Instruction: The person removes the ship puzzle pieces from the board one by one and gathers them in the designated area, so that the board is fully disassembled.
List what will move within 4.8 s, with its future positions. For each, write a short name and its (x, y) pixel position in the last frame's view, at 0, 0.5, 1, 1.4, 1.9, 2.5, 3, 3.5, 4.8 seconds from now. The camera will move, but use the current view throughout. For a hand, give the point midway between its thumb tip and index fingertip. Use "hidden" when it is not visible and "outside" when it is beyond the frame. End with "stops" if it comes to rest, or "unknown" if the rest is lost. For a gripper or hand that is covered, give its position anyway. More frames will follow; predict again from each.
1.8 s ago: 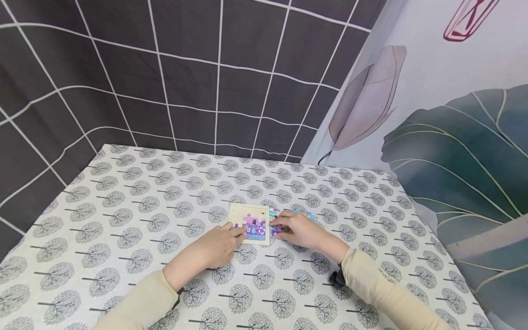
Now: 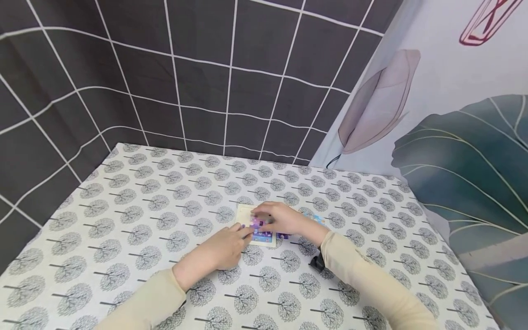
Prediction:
pink puzzle piece: (257, 222) (256, 223) (256, 221) (255, 220) (255, 220) (255, 220) (257, 219) (259, 218) (291, 226)
left hand: (250, 244) (251, 246) (255, 244) (260, 241) (260, 243) (259, 245) (253, 248) stops
right hand: (258, 223) (256, 225) (257, 225) (258, 222) (258, 221) (257, 223) (259, 224) (260, 222) (294, 227)

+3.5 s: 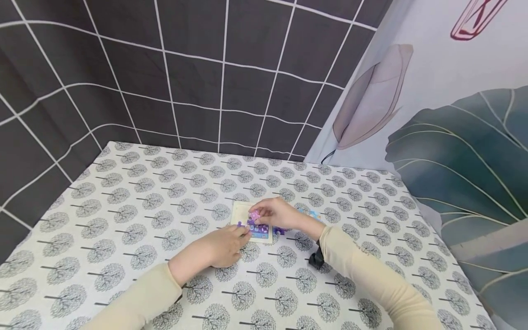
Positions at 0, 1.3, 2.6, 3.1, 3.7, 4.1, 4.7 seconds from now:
pink puzzle piece: (255, 215) (286, 223) (299, 227) (299, 228) (299, 229) (299, 229) (299, 233)
right hand: (256, 219) (290, 224) (302, 228) (301, 230) (300, 230) (303, 226) (291, 226)

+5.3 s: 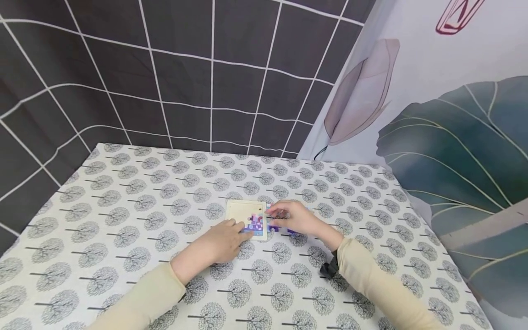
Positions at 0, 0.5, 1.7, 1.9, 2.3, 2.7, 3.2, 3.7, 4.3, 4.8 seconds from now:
purple and pink puzzle piece: (257, 220) (257, 220) (256, 218) (256, 218) (257, 219) (259, 214) (270, 217) (281, 221) (290, 224) (301, 228)
right hand: (271, 220) (261, 221) (257, 221) (257, 221) (258, 221) (260, 215) (273, 218) (283, 224) (293, 226) (304, 232)

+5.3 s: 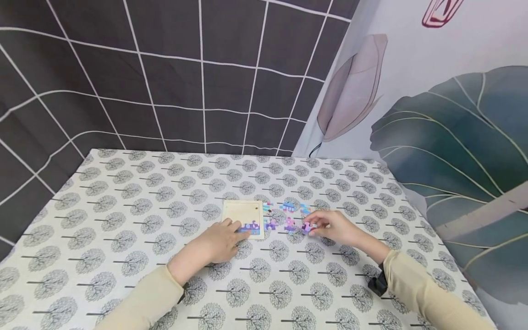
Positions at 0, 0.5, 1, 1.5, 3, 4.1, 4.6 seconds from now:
right hand: (311, 230) (313, 227) (314, 227) (311, 226) (313, 228) (289, 211) (269, 204)

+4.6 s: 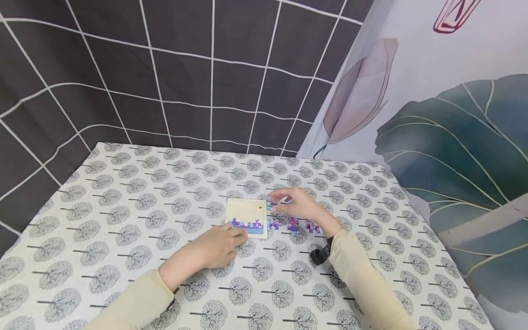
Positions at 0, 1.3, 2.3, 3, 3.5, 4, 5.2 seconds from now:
blue and purple corner puzzle piece: (235, 225) (235, 225) (234, 222) (234, 222) (232, 221) (243, 223) (270, 235)
right hand: (273, 203) (236, 221) (237, 224) (235, 226) (233, 222) (243, 220) (271, 236)

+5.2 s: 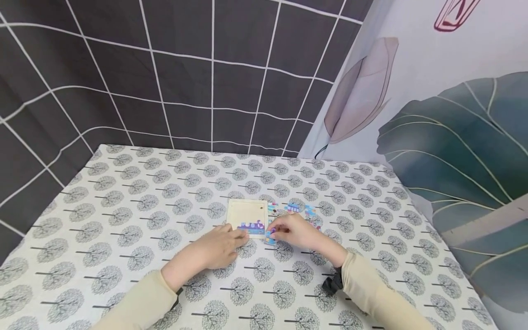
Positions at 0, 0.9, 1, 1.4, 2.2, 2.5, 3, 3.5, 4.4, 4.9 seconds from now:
right hand: (272, 237) (275, 243) (275, 242) (275, 242) (277, 242) (278, 243) (275, 238) (270, 230) (245, 224) (245, 226)

